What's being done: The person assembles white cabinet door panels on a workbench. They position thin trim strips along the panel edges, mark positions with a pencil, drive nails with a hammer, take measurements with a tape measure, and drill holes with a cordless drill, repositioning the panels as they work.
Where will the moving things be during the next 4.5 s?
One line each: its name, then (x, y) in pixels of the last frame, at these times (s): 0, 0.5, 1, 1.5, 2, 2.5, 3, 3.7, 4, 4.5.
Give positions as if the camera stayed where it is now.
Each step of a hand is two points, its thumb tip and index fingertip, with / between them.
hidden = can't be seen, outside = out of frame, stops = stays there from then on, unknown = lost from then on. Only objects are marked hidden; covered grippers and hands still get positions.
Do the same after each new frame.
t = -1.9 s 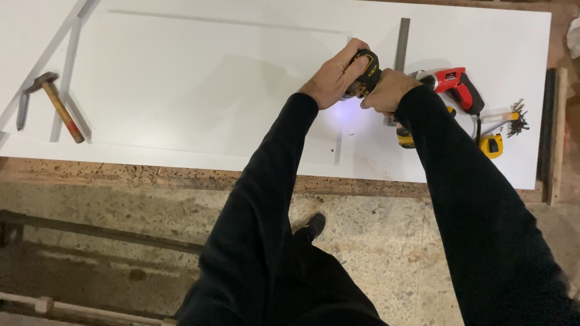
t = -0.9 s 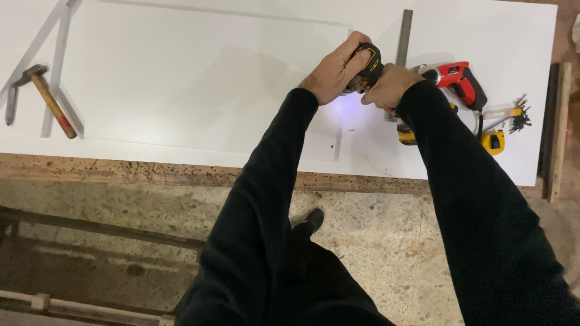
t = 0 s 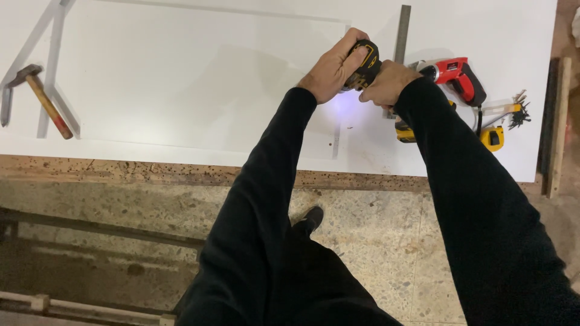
yellow and black cordless drill: (370, 73) (369, 73) (371, 72) (385, 3) outside stops
left hand: (364, 48)/(368, 45) (361, 49)/(366, 45) (366, 43)/(371, 39) outside outside outside outside outside outside outside
right hand: (363, 100)/(380, 103) (363, 100)/(379, 103) (364, 100)/(384, 102) (377, 35)/(394, 39) (372, 27)/(384, 29) (371, 28)/(384, 31) (369, 28)/(382, 31) (368, 27)/(383, 30) (367, 28)/(383, 31) (367, 32)/(382, 34)

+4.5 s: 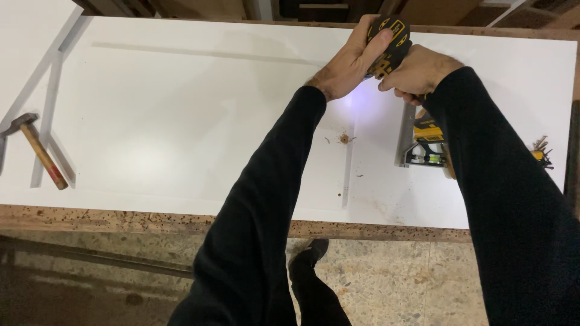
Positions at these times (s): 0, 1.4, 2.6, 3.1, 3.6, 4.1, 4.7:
yellow and black cordless drill: (389, 59) (383, 61) (402, 47) hidden hidden hidden hidden
left hand: (385, 34)/(390, 23) (378, 38)/(382, 23) (394, 23)/(397, 1) (212, 273)/(215, 236) (198, 297)/(194, 268) (139, 198)/(117, 186) (132, 164)/(110, 161)
right hand: (381, 90)/(397, 93) (377, 91)/(394, 94) (389, 80)/(407, 85) (429, 264)/(433, 247) (410, 222)/(412, 214) (341, 240)/(369, 233) (320, 199)/(353, 190)

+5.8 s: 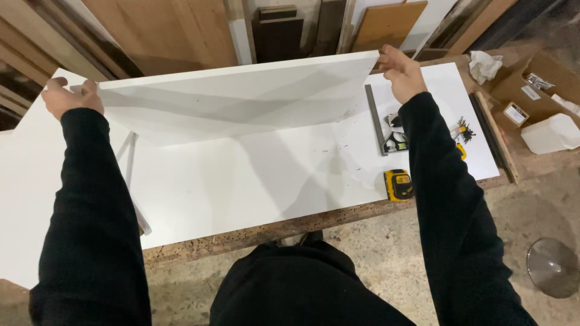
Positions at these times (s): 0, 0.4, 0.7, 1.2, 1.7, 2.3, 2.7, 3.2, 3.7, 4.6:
yellow and black cordless drill: (403, 185) (403, 185) (403, 185) (403, 185) (414, 189) (16, 255) outside outside outside outside
white rectangular cabinet panel: (243, 101) (244, 106) (253, 149) (264, 177) (276, 174) (266, 151) stops
left hand: (89, 86)/(67, 86) (91, 108)/(66, 112) (100, 180)/(90, 188) (165, 241)/(159, 247) (204, 242)/(182, 235) (198, 232)/(191, 217) (162, 214)/(160, 197) (170, 209)/(168, 192) (162, 214)/(152, 188) (158, 216)/(151, 192)
right hand: (388, 72)/(383, 50) (385, 89)/(386, 70) (392, 144)/(392, 139) (379, 193)/(380, 196) (419, 186)/(431, 185) (307, 206)/(313, 202) (183, 219)/(193, 206) (181, 218)/(190, 205) (183, 218)/(191, 205) (190, 218)/(204, 206)

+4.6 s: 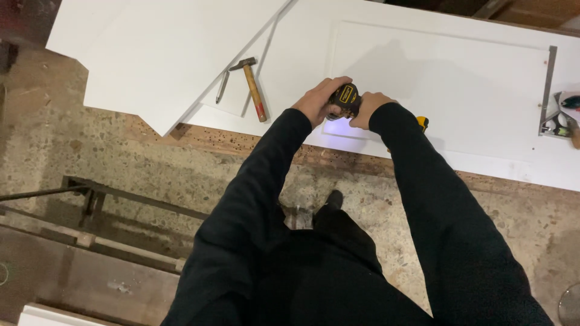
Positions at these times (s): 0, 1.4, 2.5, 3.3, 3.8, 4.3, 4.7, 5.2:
yellow and black cordless drill: (350, 102) (347, 101) (347, 101) (347, 102) (346, 103) (347, 101) (348, 106) (365, 83)
left hand: (337, 110)/(350, 80) (343, 110)/(352, 79) (343, 110)/(351, 77) (345, 112)/(350, 78) (341, 111)/(349, 78) (344, 111)/(349, 77) (342, 110)/(353, 78) (352, 90)/(373, 54)
right hand: (353, 127)/(367, 119) (353, 124)/(368, 112) (354, 125)/(368, 114) (354, 126)/(367, 116) (354, 126)/(367, 115) (353, 127)/(367, 113) (353, 128)/(365, 121) (360, 111)/(375, 109)

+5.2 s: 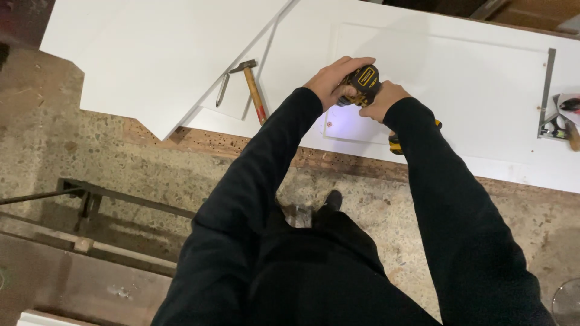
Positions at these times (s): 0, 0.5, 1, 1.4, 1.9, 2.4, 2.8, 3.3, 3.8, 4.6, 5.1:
yellow and black cordless drill: (367, 89) (353, 112) (352, 113) (351, 111) (350, 110) (351, 110) (351, 109) (364, 92) (361, 64) (361, 48) (364, 46)
left hand: (353, 95)/(374, 61) (345, 118)/(359, 86) (342, 121)/(357, 89) (339, 119)/(357, 89) (343, 119)/(356, 89) (344, 120)/(353, 88) (343, 119)/(355, 88) (354, 100)/(368, 62) (352, 69)/(359, 37) (350, 54)/(358, 20) (359, 54)/(368, 17)
right hand: (360, 116)/(375, 114) (352, 135)/(365, 128) (351, 136)/(364, 130) (351, 135)/(364, 129) (351, 133)/(365, 124) (353, 132)/(365, 121) (353, 131)/(365, 122) (357, 119)/(373, 121) (356, 92)/(369, 94) (357, 77)/(370, 78) (357, 76)/(368, 77)

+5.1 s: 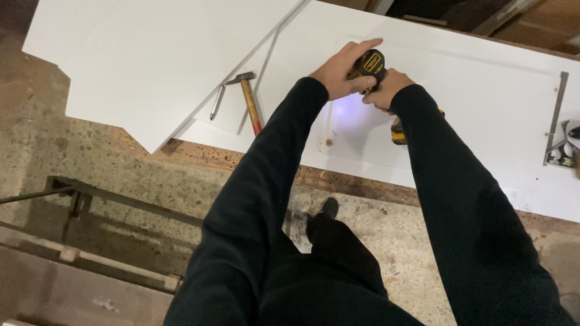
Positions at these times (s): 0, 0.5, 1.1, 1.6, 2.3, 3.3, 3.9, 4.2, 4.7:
left hand: (368, 82)/(379, 44) (374, 74)/(382, 46) (379, 74)/(384, 46) (378, 75)/(385, 48) (377, 76)/(384, 48) (375, 76)/(383, 47) (372, 77)/(381, 47) (372, 76)/(381, 45) (364, 73)/(370, 40)

